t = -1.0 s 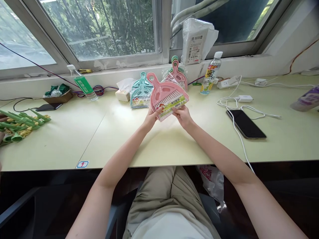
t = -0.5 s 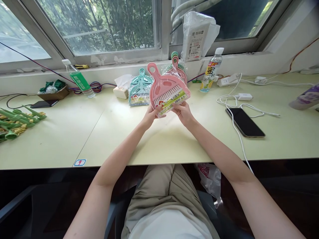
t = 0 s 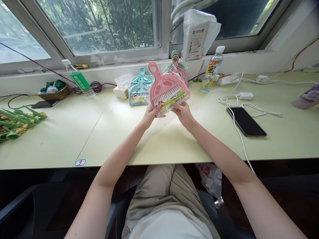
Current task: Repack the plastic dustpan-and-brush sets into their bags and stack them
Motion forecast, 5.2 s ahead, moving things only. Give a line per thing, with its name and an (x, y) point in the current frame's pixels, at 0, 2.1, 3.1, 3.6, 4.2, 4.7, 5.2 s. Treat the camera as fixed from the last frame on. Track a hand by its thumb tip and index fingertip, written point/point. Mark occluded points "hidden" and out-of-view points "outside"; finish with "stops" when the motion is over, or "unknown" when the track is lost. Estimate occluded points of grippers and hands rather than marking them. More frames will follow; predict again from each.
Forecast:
bagged pink dustpan-and-brush set: (167, 90) (157, 99) (165, 94) (164, 93) (165, 92) (163, 95) (158, 94)
left hand: (163, 106)/(161, 99) (151, 94)/(159, 92) (160, 106)/(156, 92) (159, 107)/(154, 92) (161, 109)/(155, 95) (158, 108)/(150, 92) (153, 107)/(150, 96)
right hand: (171, 103)/(173, 100) (164, 109)/(166, 105) (169, 105)/(171, 100) (167, 106)/(170, 101) (169, 105)/(171, 100) (172, 103)/(172, 104) (182, 103)/(176, 93)

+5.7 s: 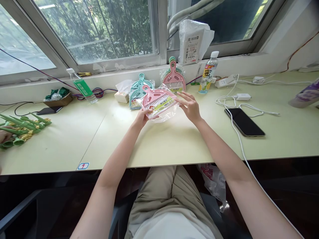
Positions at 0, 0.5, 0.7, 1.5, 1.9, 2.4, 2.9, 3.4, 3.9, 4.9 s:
bagged pink dustpan-and-brush set: (159, 102) (164, 103) (165, 103) (164, 103) (168, 99) (165, 98) (163, 100) stops
left hand: (153, 111)/(154, 106) (161, 116)/(163, 110) (162, 116)/(163, 109) (161, 119)/(160, 107) (160, 108)/(153, 99) (159, 108)/(159, 111) (155, 109)/(153, 107) (157, 111)/(153, 109) stops
right hand: (178, 104)/(173, 98) (183, 98)/(179, 99) (183, 98)/(180, 99) (177, 101)/(176, 99) (182, 100)/(180, 100) (180, 102)/(179, 100) (176, 105)/(177, 103) (169, 110)/(177, 102) (171, 107)/(175, 102) (175, 107)/(176, 104)

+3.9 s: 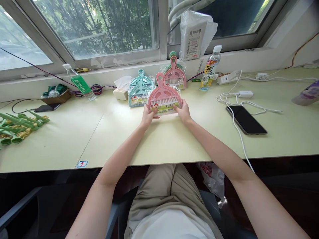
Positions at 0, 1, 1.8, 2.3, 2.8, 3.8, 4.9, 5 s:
bagged pink dustpan-and-brush set: (163, 97) (163, 99) (159, 98) (142, 97) (139, 95) (137, 88) (139, 94) (139, 94)
pink dustpan: (174, 74) (174, 74) (174, 74) (174, 74) (174, 74) (174, 74) (175, 97) (176, 97)
pink brush with white bristles: (174, 73) (174, 73) (174, 73) (174, 73) (174, 73) (174, 73) (174, 95) (175, 95)
clear plastic bag: (175, 76) (175, 76) (175, 76) (175, 76) (175, 76) (175, 76) (175, 100) (176, 99)
colorful paper label card: (175, 87) (175, 87) (175, 87) (175, 87) (175, 87) (175, 87) (177, 105) (177, 105)
left hand: (159, 109)/(152, 107) (157, 108)/(152, 105) (148, 108)/(146, 105) (131, 106)/(128, 102) (142, 111)/(145, 104) (141, 108)/(142, 99) (143, 110)/(147, 107) (143, 110)/(147, 107)
right hand: (171, 104)/(175, 100) (175, 104)/(176, 101) (170, 109)/(172, 105) (156, 107)/(156, 102) (153, 99)/(155, 94) unknown

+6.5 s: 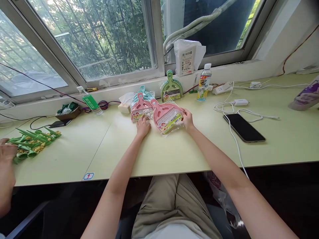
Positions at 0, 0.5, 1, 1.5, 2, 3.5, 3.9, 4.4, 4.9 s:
pink dustpan: (167, 116) (168, 116) (163, 119) (157, 118) (156, 117) (153, 114) (156, 113) (163, 117) (183, 109)
pink brush with white bristles: (165, 115) (166, 115) (162, 117) (155, 116) (154, 116) (151, 114) (155, 113) (162, 118) (183, 109)
clear plastic bag: (168, 119) (169, 119) (165, 121) (158, 120) (157, 120) (155, 117) (158, 116) (157, 119) (144, 129)
colorful paper label card: (172, 123) (172, 123) (169, 125) (164, 124) (164, 124) (196, 111) stops
left hand: (149, 123)/(149, 118) (141, 120)/(143, 118) (152, 117)/(152, 115) (149, 118)/(148, 116) (147, 117)/(146, 115) (146, 117)/(144, 114) (145, 116)/(147, 112) (143, 113)/(146, 115) (135, 115)/(136, 118)
right hand: (181, 110)/(178, 109) (182, 110)/(179, 109) (177, 110)/(175, 109) (171, 112)/(175, 107) (169, 116)/(169, 116) (196, 105)/(202, 98) (166, 116)/(168, 118) (170, 114)/(173, 112) (193, 109)/(192, 105)

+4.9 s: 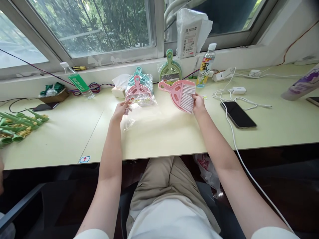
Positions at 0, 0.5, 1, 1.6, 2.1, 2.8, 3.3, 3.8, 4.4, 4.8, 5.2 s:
pink dustpan: (181, 95) (173, 99) (164, 103) (169, 110) (170, 114) (166, 116) (167, 118) (162, 117) (151, 101) (168, 109) (167, 115)
pink brush with white bristles: (181, 94) (172, 98) (162, 103) (166, 110) (169, 112) (166, 112) (168, 112) (167, 111) (189, 92) (196, 109) (196, 109)
clear plastic bag: (141, 112) (140, 119) stops
left hand: (130, 99)/(131, 103) (141, 99)/(142, 102) (156, 106)/(157, 103) (161, 110)/(159, 107) (162, 110)/(161, 107) (161, 110)/(160, 110) (161, 112)/(164, 101) (159, 110)/(160, 100) (137, 95)/(141, 95) (160, 107)/(158, 102) (155, 112)/(158, 107)
right hand: (191, 95)/(190, 91) (182, 94)/(183, 93) (175, 95)/(174, 92) (161, 108)/(162, 105) (162, 110)/(163, 106) (161, 109)/(162, 106) (162, 107)/(164, 108) (161, 105)/(164, 106) (180, 85)/(181, 94) (194, 103)/(196, 103) (193, 105)/(196, 103)

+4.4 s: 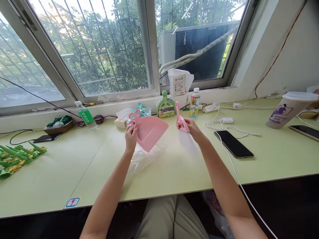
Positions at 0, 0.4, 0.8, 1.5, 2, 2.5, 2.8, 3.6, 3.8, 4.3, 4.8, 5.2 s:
pink dustpan: (151, 131) (167, 138) (166, 144) (164, 145) (164, 145) (164, 145) (164, 145) (163, 147) (170, 150) (173, 148) stops
pink brush with white bristles: (183, 125) (193, 138) (193, 138) (190, 136) (190, 136) (190, 136) (189, 136) (174, 141) (170, 147) stops
left hand: (137, 127)/(141, 126) (158, 137)/(157, 131) (154, 142)/(157, 137) (148, 139)/(150, 139) (145, 137)/(146, 137) (146, 138)/(148, 138) (147, 138)/(148, 139) (152, 144)/(150, 148) (161, 148)/(158, 154) (153, 142)/(156, 137) (152, 143)/(157, 142) (153, 144)/(157, 143)
right hand: (175, 119)/(176, 126) (190, 131)/(192, 131) (189, 134)/(192, 132) (190, 126)/(189, 126) (200, 119)/(201, 120) (196, 121)/(197, 121) (189, 126)/(190, 126) (170, 134)/(172, 133) (167, 140)/(169, 139) (165, 143)/(167, 141) (163, 144)/(164, 143) (163, 144)/(165, 143)

